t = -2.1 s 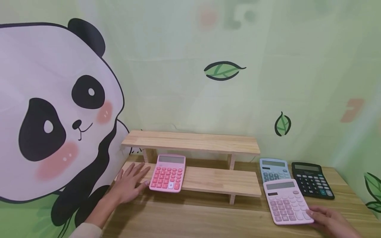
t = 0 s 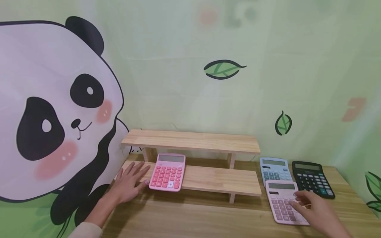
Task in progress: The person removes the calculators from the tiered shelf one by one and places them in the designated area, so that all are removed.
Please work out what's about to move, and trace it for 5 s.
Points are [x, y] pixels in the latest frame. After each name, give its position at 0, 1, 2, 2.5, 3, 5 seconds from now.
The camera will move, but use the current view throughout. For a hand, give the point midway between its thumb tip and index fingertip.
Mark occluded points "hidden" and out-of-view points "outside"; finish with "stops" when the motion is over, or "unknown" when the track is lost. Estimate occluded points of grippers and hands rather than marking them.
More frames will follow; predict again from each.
bright pink calculator with coral keys: [168, 173] [168, 173] [168, 173] [167, 173] [168, 174] [182, 181]
right hand: [281, 192] [202, 177] [177, 184] [174, 184] [177, 184] [193, 185]

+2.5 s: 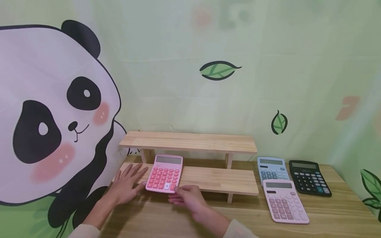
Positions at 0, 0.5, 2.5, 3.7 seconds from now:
bright pink calculator with coral keys: [165, 174] [166, 175] [180, 181] [250, 179]
right hand: [172, 184] [175, 185] [190, 185] [259, 179]

